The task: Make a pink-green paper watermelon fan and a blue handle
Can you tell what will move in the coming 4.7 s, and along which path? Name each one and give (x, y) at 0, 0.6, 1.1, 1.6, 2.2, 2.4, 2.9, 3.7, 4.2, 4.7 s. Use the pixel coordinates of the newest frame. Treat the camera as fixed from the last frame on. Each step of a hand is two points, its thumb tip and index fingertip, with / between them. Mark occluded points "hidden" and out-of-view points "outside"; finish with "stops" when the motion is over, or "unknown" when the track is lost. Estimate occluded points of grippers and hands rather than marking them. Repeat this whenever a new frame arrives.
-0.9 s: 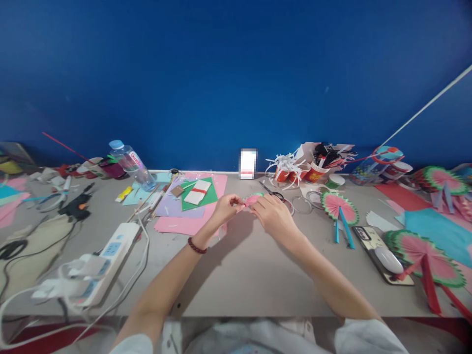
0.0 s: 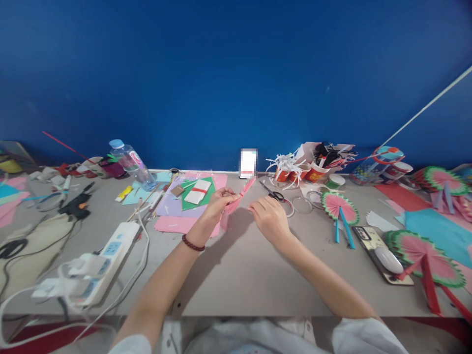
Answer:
pink-green pleated paper fan: (240, 197) (241, 194) (250, 209) (259, 229) (248, 208) (247, 202) (242, 199) (252, 201) stops
left hand: (242, 196)/(231, 194) (241, 195)/(232, 193) (251, 213)/(249, 206) (250, 230)/(254, 225) (245, 208)/(248, 208) (244, 205)/(246, 203) (243, 199)/(243, 196) (248, 204)/(251, 206) (247, 203)/(250, 204) (250, 204)/(250, 206)
right hand: (250, 207)/(251, 211) (256, 201)/(256, 205) (255, 206)/(258, 211) (257, 210)/(258, 214) (256, 206)/(257, 211) (257, 205)/(258, 209) (256, 203)/(258, 208) (262, 199)/(261, 201) stops

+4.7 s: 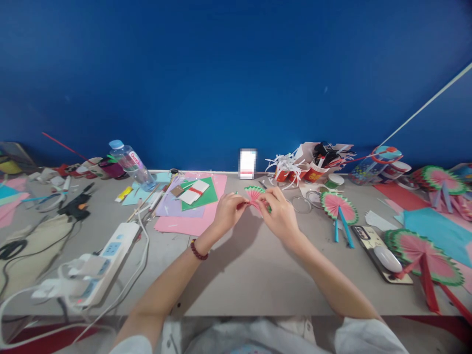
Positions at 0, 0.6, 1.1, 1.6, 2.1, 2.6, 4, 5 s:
pink-green pleated paper fan: (251, 199) (251, 199) (252, 200) (247, 208) (243, 199) (245, 199) (249, 203) (260, 205)
left hand: (250, 204)/(250, 205) (248, 202)/(248, 205) (246, 201)/(248, 203) (242, 208)/(243, 212) (238, 198)/(239, 202) (240, 199)/(243, 203) (249, 199)/(250, 201) (252, 205)/(254, 204)
right hand: (260, 201)/(258, 202) (260, 201)/(258, 203) (263, 198)/(261, 199) (249, 211)/(249, 212) (245, 212)/(243, 211) (244, 211)/(243, 212) (251, 203)/(251, 205) (252, 203)/(249, 206)

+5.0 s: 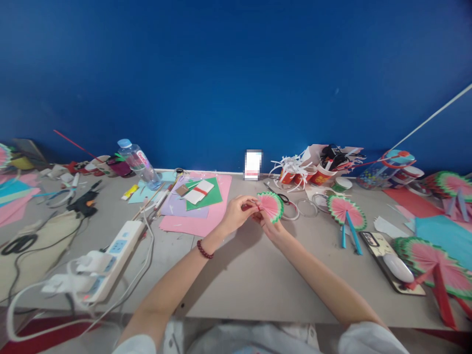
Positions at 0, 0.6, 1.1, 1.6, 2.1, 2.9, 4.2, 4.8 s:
pink-green pleated paper fan: (265, 207) (272, 242) (271, 252) (267, 243) (257, 207) (258, 209) (251, 199) (252, 199)
left hand: (257, 208)/(259, 206) (264, 234)/(266, 235) (262, 240)/(262, 248) (259, 233)/(260, 243) (254, 213)/(253, 213) (258, 216)/(262, 210) (252, 204)/(250, 201) (251, 203)/(249, 200)
right hand: (257, 205)/(254, 208) (270, 228)/(269, 229) (271, 235)/(270, 235) (271, 225)/(270, 227) (263, 209)/(259, 212) (263, 203)/(260, 207) (258, 209)/(253, 204) (258, 204)/(259, 203)

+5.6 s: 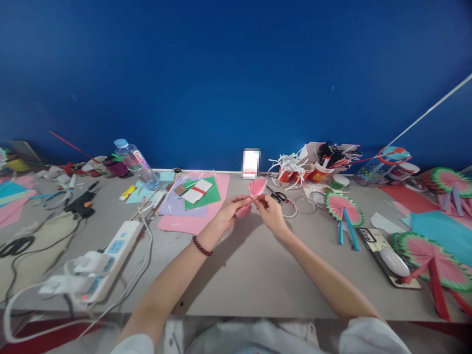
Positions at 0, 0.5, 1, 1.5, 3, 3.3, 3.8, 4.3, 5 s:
pink-green pleated paper fan: (252, 197) (256, 200) (257, 199) (252, 200) (250, 203) (250, 206) (252, 210) (251, 213) (251, 214)
left hand: (251, 201)/(250, 198) (256, 202)/(254, 203) (257, 206)/(256, 203) (252, 201)/(252, 200) (252, 203)/(255, 205) (251, 206)/(254, 207) (241, 200)/(242, 205) (253, 212)/(251, 211) (251, 211)/(252, 211)
right hand: (256, 200)/(256, 203) (256, 201)/(255, 203) (257, 202)/(255, 204) (257, 200)/(257, 202) (253, 204)/(254, 203) (252, 204)/(253, 205) (252, 207)/(254, 209) (249, 209)/(251, 213) (251, 208)/(252, 214)

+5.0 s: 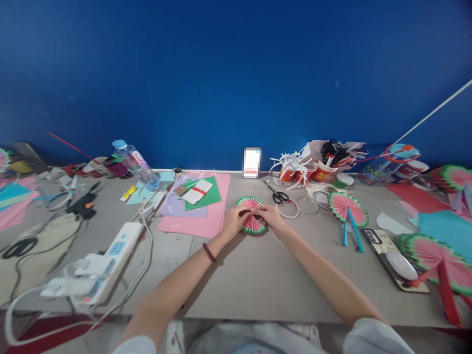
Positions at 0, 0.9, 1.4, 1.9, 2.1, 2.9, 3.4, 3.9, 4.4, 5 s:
right hand: (252, 209)/(253, 215) (253, 213)/(250, 212) (253, 213)/(249, 212) (253, 212)/(250, 211) (254, 212)/(251, 211) (252, 211)/(252, 215) (252, 211)/(252, 215) (259, 209)/(255, 206) (254, 215)/(251, 212) (254, 212)/(252, 214)

